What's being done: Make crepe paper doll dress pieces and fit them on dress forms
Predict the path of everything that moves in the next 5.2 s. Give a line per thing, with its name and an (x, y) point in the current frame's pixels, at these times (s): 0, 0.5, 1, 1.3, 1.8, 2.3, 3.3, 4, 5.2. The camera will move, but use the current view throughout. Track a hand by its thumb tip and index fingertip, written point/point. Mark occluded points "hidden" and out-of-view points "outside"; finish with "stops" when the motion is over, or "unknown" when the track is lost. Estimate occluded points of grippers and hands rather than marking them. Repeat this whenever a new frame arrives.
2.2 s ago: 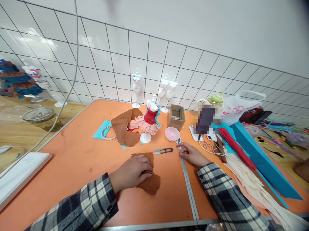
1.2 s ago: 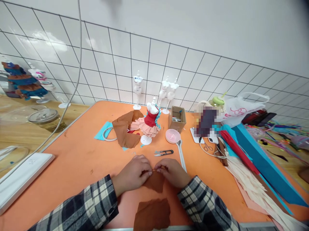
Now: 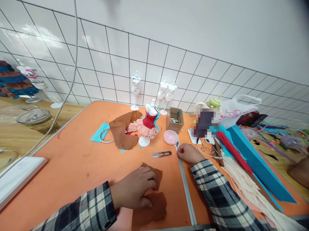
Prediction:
small brown crepe paper piece: (156, 174) (156, 174) (149, 159) (147, 151) (144, 153) (144, 153) (142, 151) (144, 156) (144, 156)
small brown crepe paper piece: (152, 210) (150, 211) (145, 189) (143, 183) (151, 182) (149, 173) (153, 181) (147, 173) (147, 176)
left hand: (154, 210)/(155, 193) (154, 209)/(156, 193) (148, 181)/(151, 169) (143, 166)/(146, 151) (136, 183)/(145, 170) (140, 181)/(140, 182) (143, 181)/(144, 183) (140, 181)/(139, 183) (140, 178)/(139, 181)
right hand: (180, 153)/(179, 155) (178, 153)/(178, 151) (155, 185)/(154, 183) (150, 188)/(151, 179) (153, 188)/(153, 172) (149, 176)/(148, 176) (144, 160)/(142, 157) (147, 180)/(147, 180) (149, 176)/(149, 177)

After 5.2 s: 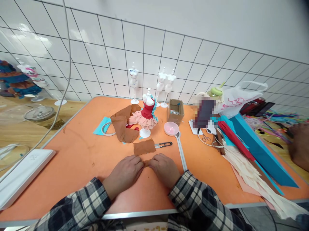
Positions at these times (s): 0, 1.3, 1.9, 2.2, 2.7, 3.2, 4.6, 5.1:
small brown crepe paper piece: (144, 147) (142, 151) (137, 159) (136, 159) (137, 160) (136, 161) (136, 162) (142, 154)
small brown crepe paper piece: (146, 163) (148, 165) (144, 170) (144, 170) (144, 172) (141, 174) (141, 174) (147, 165)
left hand: (142, 167)/(141, 170) (138, 163)/(139, 164) (133, 170)/(135, 171) (133, 169)/(134, 173) (133, 170)/(133, 174) (131, 171)/(132, 174) (129, 170)/(130, 176) (137, 162)/(139, 166)
right hand: (150, 165)/(151, 167) (147, 154)/(148, 155) (147, 158)/(147, 158) (141, 144)/(141, 144) (144, 142)/(143, 142) (150, 145)/(148, 144) (177, 113)/(174, 113) (167, 127)/(164, 127)

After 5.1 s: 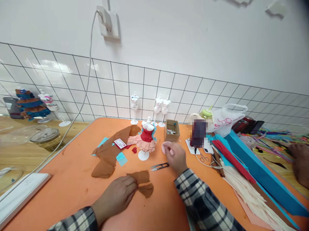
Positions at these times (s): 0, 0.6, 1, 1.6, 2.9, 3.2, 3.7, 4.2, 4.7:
small brown crepe paper piece: (140, 177) (142, 173) (142, 174) (143, 175) (144, 182) (144, 182) (144, 183) (145, 178) (147, 174)
left hand: (135, 187)/(136, 191) (139, 186)/(142, 187) (141, 186)/(140, 190) (141, 185)/(142, 188) (142, 184)/(143, 186) (142, 184)/(142, 185) (144, 187)/(145, 182) (142, 184)/(144, 188) (138, 178)/(140, 180)
right hand: (165, 147)/(163, 147) (147, 181)/(146, 182) (144, 186)/(146, 185) (146, 183)/(148, 184) (147, 183)/(147, 183) (147, 183)/(147, 182) (146, 183)/(148, 184) (145, 184)/(147, 187) (184, 168)/(182, 165)

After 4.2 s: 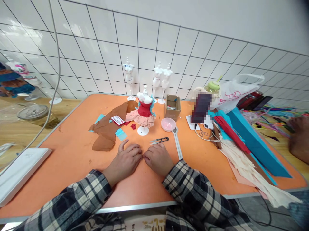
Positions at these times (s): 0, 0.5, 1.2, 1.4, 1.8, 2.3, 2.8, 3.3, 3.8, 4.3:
small brown crepe paper piece: (144, 151) (145, 147) (148, 141) (149, 141) (150, 142) (151, 144) (149, 143) (151, 170) (152, 158) (152, 157)
left hand: (141, 156)/(143, 159) (137, 151)/(138, 153) (142, 148)/(142, 150) (145, 148)/(145, 150) (143, 150)/(145, 153) (143, 151)/(146, 153) (141, 149)/(144, 152) (142, 163)/(147, 163) (141, 157)/(144, 157) (141, 156)/(143, 156)
right hand: (144, 156)/(146, 158) (182, 142)/(179, 140) (163, 145)/(162, 147) (146, 150)/(144, 152) (145, 149)/(146, 151) (146, 150)/(148, 151) (145, 151)/(145, 152) (146, 162)/(148, 162) (147, 146)/(149, 153) (145, 150)/(146, 156)

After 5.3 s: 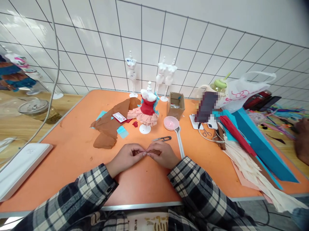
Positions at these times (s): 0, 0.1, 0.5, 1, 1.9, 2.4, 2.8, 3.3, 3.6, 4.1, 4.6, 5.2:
small brown crepe paper piece: (154, 152) (154, 152) (155, 151) (154, 151) (153, 152) (147, 149) (148, 151) (151, 153) (154, 155) (151, 153) (144, 145) (142, 142)
black thread snips: (163, 139) (163, 139) (163, 139) (163, 139) (163, 139) (163, 139) (163, 139) (163, 139) (163, 139) (163, 139) (157, 142) (146, 148)
left hand: (146, 153)/(146, 156) (147, 153)/(146, 156) (148, 153)/(147, 157) (148, 155)/(147, 158) (146, 156)/(148, 158) (146, 152)/(145, 145) (146, 152)/(147, 151) (147, 154)/(148, 155) (146, 154)/(151, 155) (147, 156)/(148, 161) (142, 146)/(140, 154) (140, 143)/(139, 152)
right hand: (148, 153)/(146, 153) (147, 153)/(146, 153) (148, 153)/(146, 153) (148, 154)/(146, 156) (145, 158)/(144, 149) (152, 150)/(152, 149) (149, 151)/(148, 147) (148, 152)/(147, 152) (146, 157)/(146, 156) (145, 159)/(146, 147) (158, 141)/(159, 142) (147, 150)/(147, 152)

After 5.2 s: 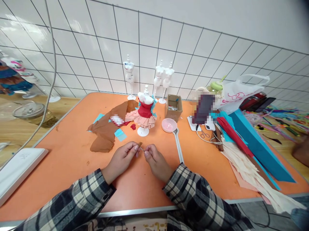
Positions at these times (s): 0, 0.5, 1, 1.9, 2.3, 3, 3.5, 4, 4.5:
small brown crepe paper piece: (140, 145) (142, 148) (143, 149) (136, 145) (137, 148) (142, 150) stops
small brown crepe paper piece: hidden hidden hidden (135, 161) (138, 163) (142, 162) stops
black thread snips: (144, 151) (145, 152) (144, 152) (160, 144) (166, 145) stops
left hand: (138, 146)/(137, 155) (140, 149)/(139, 158) (141, 150)/(139, 159) (132, 140)/(139, 143) (136, 147)/(141, 141) (141, 149)/(142, 145) (143, 150)/(143, 152) stops
right hand: (145, 153)/(146, 155) (144, 152)/(145, 153) (143, 152)/(147, 154) (158, 145)/(159, 142) (144, 153)/(141, 152) (142, 156)/(143, 156) (145, 152)/(144, 149) (145, 152)/(146, 151) (145, 153)/(146, 146)

